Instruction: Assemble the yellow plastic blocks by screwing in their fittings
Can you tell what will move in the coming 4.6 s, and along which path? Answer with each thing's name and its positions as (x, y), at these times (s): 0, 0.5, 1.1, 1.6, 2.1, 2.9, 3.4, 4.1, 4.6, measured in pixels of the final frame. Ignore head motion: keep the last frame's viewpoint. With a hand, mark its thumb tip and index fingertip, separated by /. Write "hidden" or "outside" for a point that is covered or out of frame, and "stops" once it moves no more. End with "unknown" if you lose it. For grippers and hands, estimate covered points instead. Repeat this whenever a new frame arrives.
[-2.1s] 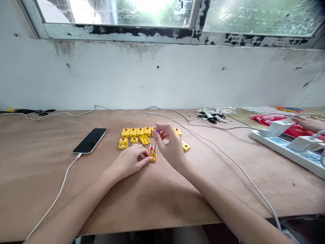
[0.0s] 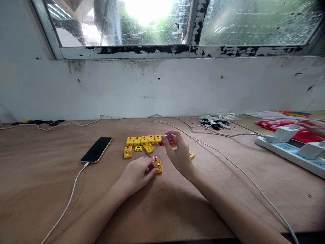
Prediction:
purple-handled screwdriver: (162, 143) (165, 146) (164, 149) (165, 149) (164, 151) (164, 150) (163, 151) stops
left hand: (157, 169)/(154, 172) (153, 162)/(151, 161) (154, 166)/(154, 166) (155, 168)/(155, 169) stops
right hand: (163, 138)/(166, 135) (166, 138)/(167, 136) (165, 142)/(165, 139) (166, 141)/(164, 139) (164, 142)/(163, 140) (164, 141)/(164, 139) (162, 143)/(162, 141) (162, 143)/(160, 141) (161, 143)/(156, 137)

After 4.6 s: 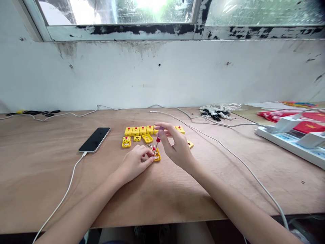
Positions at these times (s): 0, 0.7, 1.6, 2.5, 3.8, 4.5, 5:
right hand: (159, 132)/(155, 126) (158, 129)/(155, 124) (152, 133)/(149, 128) (158, 132)/(147, 123) (154, 132)/(148, 125) (155, 133)/(148, 124) (152, 134)/(151, 128)

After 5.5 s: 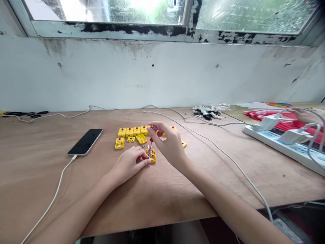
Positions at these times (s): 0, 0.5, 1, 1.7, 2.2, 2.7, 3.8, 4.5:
purple-handled screwdriver: (152, 140) (150, 140) (151, 140) (150, 140) (151, 140) (149, 140) (161, 133) (159, 149)
yellow block base with metal pins and red button: (151, 156) (151, 156) (152, 156) (151, 156) (151, 156) (151, 155) (143, 141) (144, 141)
left hand: (150, 160)/(146, 163) (150, 159)/(146, 163) (150, 160)/(147, 163) (151, 160)/(146, 163) (151, 160)/(146, 163) (150, 160)/(146, 163) (141, 147)/(139, 146) (139, 147)/(141, 144)
right hand: (149, 129)/(147, 127) (146, 133)/(144, 128) (147, 132)/(147, 127) (150, 131)/(152, 131) (150, 130)/(154, 130) (148, 132)/(150, 132) (159, 126)/(157, 125) (152, 137)/(148, 127)

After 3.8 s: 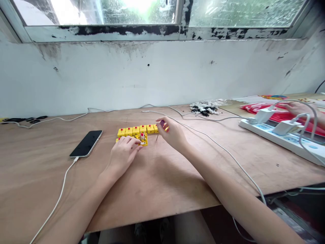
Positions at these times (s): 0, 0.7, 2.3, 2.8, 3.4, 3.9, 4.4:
purple-handled screwdriver: (159, 131) (153, 148) stops
yellow block base with metal pins and red button: (143, 140) (144, 140) (144, 155) (145, 155) (145, 159) (147, 156) (146, 154)
left hand: (141, 145)/(140, 144) (140, 145)/(141, 143) (137, 151)/(141, 151) (137, 151)/(142, 152) (139, 160)/(137, 161) (134, 145)/(132, 146) (134, 144)/(132, 144)
right hand: (158, 125)/(156, 123) (151, 136)/(147, 126) unknown

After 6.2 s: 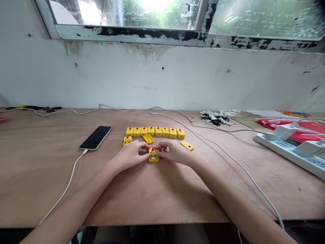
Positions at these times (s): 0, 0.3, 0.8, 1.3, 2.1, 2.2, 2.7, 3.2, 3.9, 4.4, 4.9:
yellow block base with metal pins and red button: (153, 157) (154, 157) (153, 154) (151, 144) (151, 143) (151, 143) (151, 143) (151, 144) (153, 154) (154, 159) (154, 159)
small yellow cover with hole: (152, 150) (153, 151) (153, 148) (150, 147) (150, 146) (150, 147) (150, 147) (149, 148) (147, 146) (147, 156) (147, 155)
left hand: (151, 154)/(152, 151) (151, 154)/(151, 151) (149, 151)/(151, 146) (150, 142)/(149, 135) (148, 140)/(149, 138) (148, 140)/(149, 138) (150, 140)/(149, 140) (150, 141)/(151, 138) (148, 150)/(151, 142) (155, 162)/(156, 157) (154, 162)/(155, 156)
right hand: (155, 153)/(155, 152) (155, 153)/(154, 152) (155, 152)/(154, 145) (154, 143)/(153, 138) (152, 141)/(151, 141) (152, 141)/(152, 142) (152, 140)/(151, 141) (151, 142)/(156, 142) (155, 146)/(160, 151) (160, 157)/(160, 158) (163, 155)/(161, 158)

